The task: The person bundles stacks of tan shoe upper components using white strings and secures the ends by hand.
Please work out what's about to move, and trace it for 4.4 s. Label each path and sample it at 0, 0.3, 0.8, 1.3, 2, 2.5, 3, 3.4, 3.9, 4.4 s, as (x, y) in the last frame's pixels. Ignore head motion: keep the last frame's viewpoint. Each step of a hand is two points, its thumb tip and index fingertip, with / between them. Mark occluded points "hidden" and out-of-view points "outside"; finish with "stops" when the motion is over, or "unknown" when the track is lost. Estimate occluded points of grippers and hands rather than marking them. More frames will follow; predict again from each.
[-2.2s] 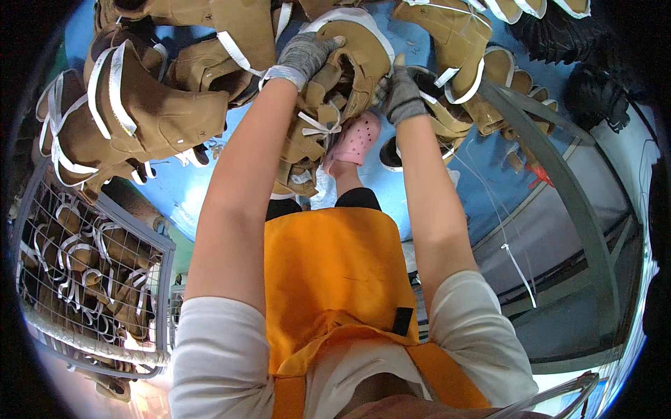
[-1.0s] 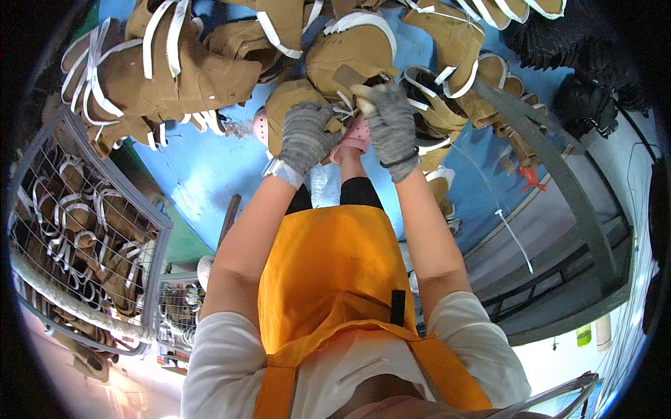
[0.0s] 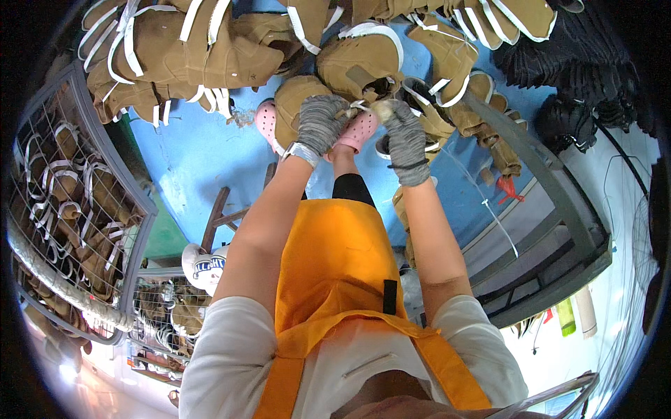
tan shoe upper with white toe trim: (297, 103) (297, 103) (306, 107) (310, 107) (328, 230) (466, 414) (554, 317) (560, 323) (568, 325) (568, 325)
tan shoe upper with white toe trim: (360, 60) (360, 60) (362, 60) (384, 72) (397, 211) (529, 344) (530, 361) (533, 357) (540, 340) (540, 340)
white tying string: (359, 106) (369, 96) (361, 154) (361, 154) (361, 154) (361, 154) (361, 154) (361, 154) (366, 86) (353, 87)
left hand: (348, 116)/(344, 107) (348, 114)/(346, 108) (322, 141)/(285, 127) (316, 142)/(299, 118) (332, 299)/(300, 253) outside/(467, 415) (427, 393)/(439, 374) (297, 219)/(292, 210) (345, 113)/(340, 104) (339, 107)/(341, 100)
right hand: (379, 118)/(378, 106) (393, 102)/(388, 95) (385, 104)/(386, 98) (410, 115)/(412, 107) (410, 265)/(407, 249) (475, 396)/(496, 388) (553, 371)/(561, 363) (563, 381)/(566, 363) (380, 89)/(383, 94) (359, 120)/(364, 107)

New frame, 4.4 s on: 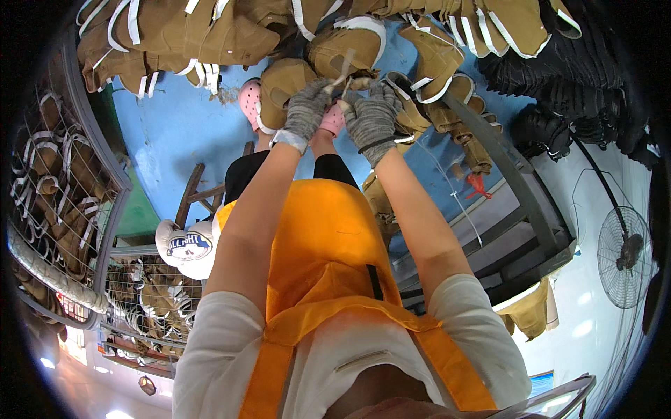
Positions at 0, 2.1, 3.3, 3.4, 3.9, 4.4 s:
white tying string: (344, 75) (324, 74) (342, 72) (342, 73) (322, 67) (324, 70)
left hand: (325, 91)/(328, 86) (300, 95)/(300, 87) (334, 85)/(325, 79) (334, 85)/(325, 79) (327, 93)/(324, 79) (328, 90)/(317, 65)
right hand: (344, 106)/(350, 95) (345, 72)/(344, 70) (362, 66)/(352, 72) (361, 65)/(352, 71) (334, 86)/(337, 79) (338, 86)/(337, 78)

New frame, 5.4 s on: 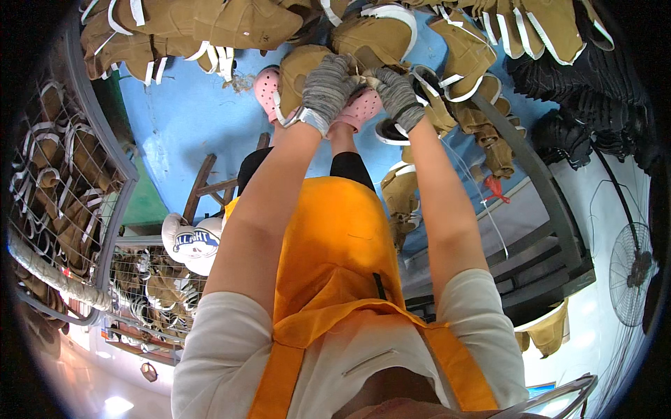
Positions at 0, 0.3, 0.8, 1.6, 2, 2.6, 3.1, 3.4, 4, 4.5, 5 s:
tan shoe upper with white toe trim: (547, 331) (547, 331) (547, 331) (547, 331) (547, 331) (536, 318) (543, 257) (546, 272) (532, 315) (539, 311) (539, 311)
tan shoe upper with white toe trim: (521, 341) (521, 341) (521, 341) (521, 341) (521, 341) (500, 340) (496, 383) (460, 397) (452, 406) (449, 398) (450, 385)
left hand: (355, 81)/(347, 65) (358, 86)/(348, 81) (357, 94)/(343, 91) (293, 191)/(294, 176) (257, 189)/(254, 164) (521, 356)/(542, 361) (548, 306)/(564, 298) (548, 321)/(561, 316) (518, 357)/(534, 354) (462, 406)/(458, 388) (466, 382)/(462, 380)
right hand: (370, 81)/(365, 76) (368, 83)/(363, 76) (366, 67)/(367, 55) (429, 289)/(435, 274) (395, 330)/(401, 321) (502, 347)/(513, 344) (476, 387)/(482, 383) (440, 401)/(448, 396) (429, 409)/(434, 409) (421, 403)/(427, 403) (437, 395)/(444, 392)

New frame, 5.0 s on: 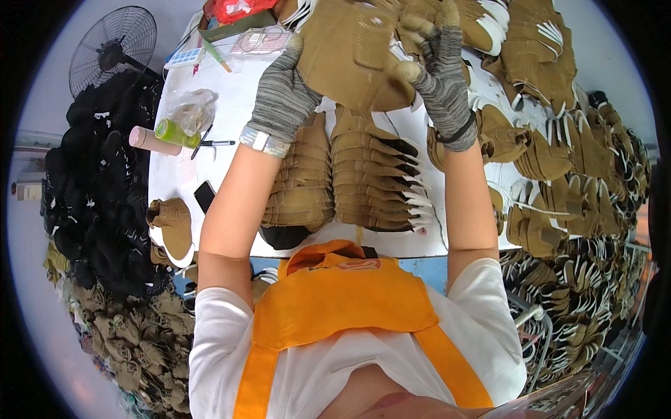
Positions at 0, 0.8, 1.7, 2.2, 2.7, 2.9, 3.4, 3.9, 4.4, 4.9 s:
tan shoe upper with white toe trim: (354, 52) (384, 64) (326, 69) (303, 88) (348, 56) (345, 63) (347, 62) (306, 99) (299, 107) (297, 117)
white tying string: hidden (338, 90) hidden hidden (327, 102) (324, 102) (332, 91) (312, 125) hidden hidden
left hand: (292, 43)/(321, 35) (326, 83)/(331, 93) (321, 69)/(308, 47) (269, 66)/(299, 67) (296, 101)/(287, 116) (310, 112)/(304, 114) (324, 99)/(324, 97) (302, 122)/(301, 114) unknown
right hand: (392, 77)/(418, 15) (389, 66)/(385, 58) (324, 33)/(324, 33) (343, 49)/(326, 43) (379, 36)/(357, 44) (381, 41)/(360, 48) (374, 43)/(363, 51) (317, 70)/(326, 76) (327, 70)/(327, 64) (326, 80)/(330, 79)

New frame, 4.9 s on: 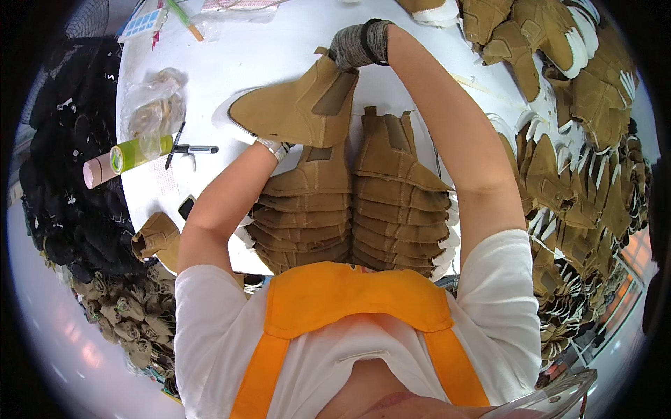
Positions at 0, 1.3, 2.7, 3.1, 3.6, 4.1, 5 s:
tan shoe upper with white toe trim: (156, 238) (156, 238) (156, 238) (156, 238) (156, 238) (156, 238) (168, 228)
tan shoe upper with white toe trim: (302, 107) (311, 104) (314, 180) (315, 171) (319, 155) stops
white tying string: hidden hidden hidden hidden (333, 98) (321, 84) (315, 105)
right hand: (349, 60)/(354, 59) (334, 64)/(330, 65) (323, 135)/(314, 138) (325, 108)/(326, 106) (346, 73)/(343, 67) (371, 100)/(369, 96) (375, 130)/(377, 106)

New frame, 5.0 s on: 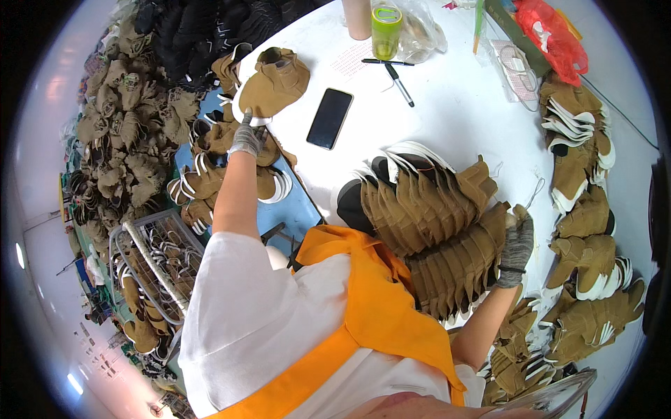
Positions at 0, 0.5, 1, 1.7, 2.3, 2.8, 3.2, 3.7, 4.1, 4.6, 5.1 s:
tan shoe upper with white toe trim: (272, 84) (232, 70) (565, 231) (555, 232) (543, 231) (551, 220) (539, 233) (538, 224) (527, 205) (516, 208) (504, 189)
white tying string: (497, 170) hidden hidden hidden hidden (515, 201) (508, 200) (520, 200) (521, 213) hidden hidden
left hand: (246, 112)/(252, 121) (225, 71)/(250, 62) (556, 200)/(559, 208) (577, 252)/(566, 254) (547, 258)/(567, 233) (499, 188)/(503, 186) (485, 188)/(488, 183) (503, 192)/(505, 189) (506, 207)/(503, 207) (512, 219)/(510, 214) (515, 198)/(514, 193)
right hand: (510, 215)/(517, 207) (522, 257)/(532, 249) (558, 307)/(569, 268) (537, 260)/(548, 254) (549, 269)/(587, 256) (573, 240)/(562, 227) (565, 249)/(554, 232) (563, 242)/(552, 226) (556, 217)/(542, 207) (544, 218)/(529, 209) (532, 210)/(535, 200)

